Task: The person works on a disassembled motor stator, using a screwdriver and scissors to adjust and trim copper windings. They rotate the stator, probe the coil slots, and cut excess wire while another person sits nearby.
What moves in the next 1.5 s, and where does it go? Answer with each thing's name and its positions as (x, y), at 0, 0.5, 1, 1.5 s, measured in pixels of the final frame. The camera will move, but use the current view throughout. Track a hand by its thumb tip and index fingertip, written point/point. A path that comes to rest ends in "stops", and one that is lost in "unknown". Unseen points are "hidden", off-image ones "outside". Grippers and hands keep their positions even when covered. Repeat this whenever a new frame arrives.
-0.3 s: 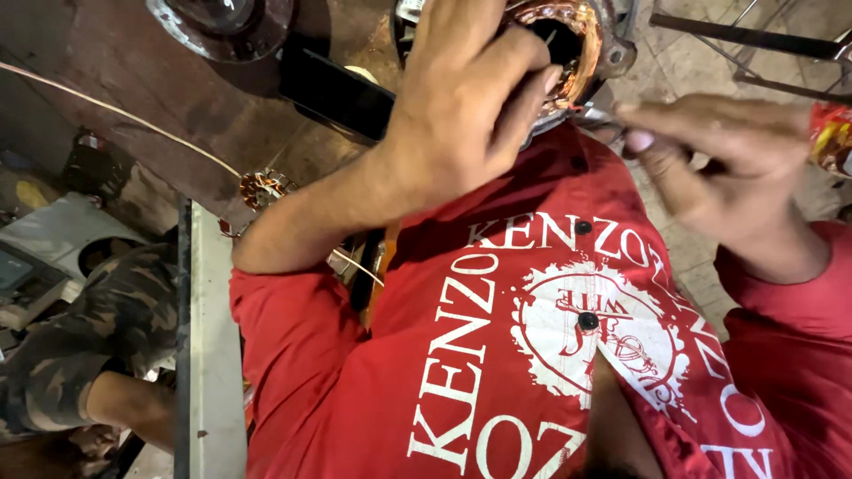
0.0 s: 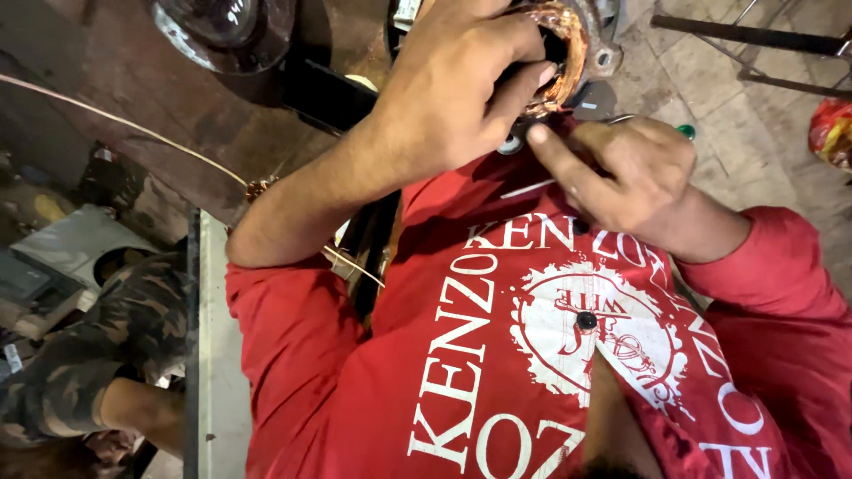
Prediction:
green-handled screwdriver: (592, 165) (601, 161) (563, 171) hidden
motor stator with copper windings: (532, 53) (532, 55) (520, 77) (533, 59)
left hand: (531, 78)/(533, 62) (537, 86)/(526, 66) (538, 94)/(539, 62) (538, 95)/(542, 59)
right hand: (567, 150)/(539, 132) (575, 140)/(548, 116) (571, 138)/(575, 124) (561, 119)/(592, 93)

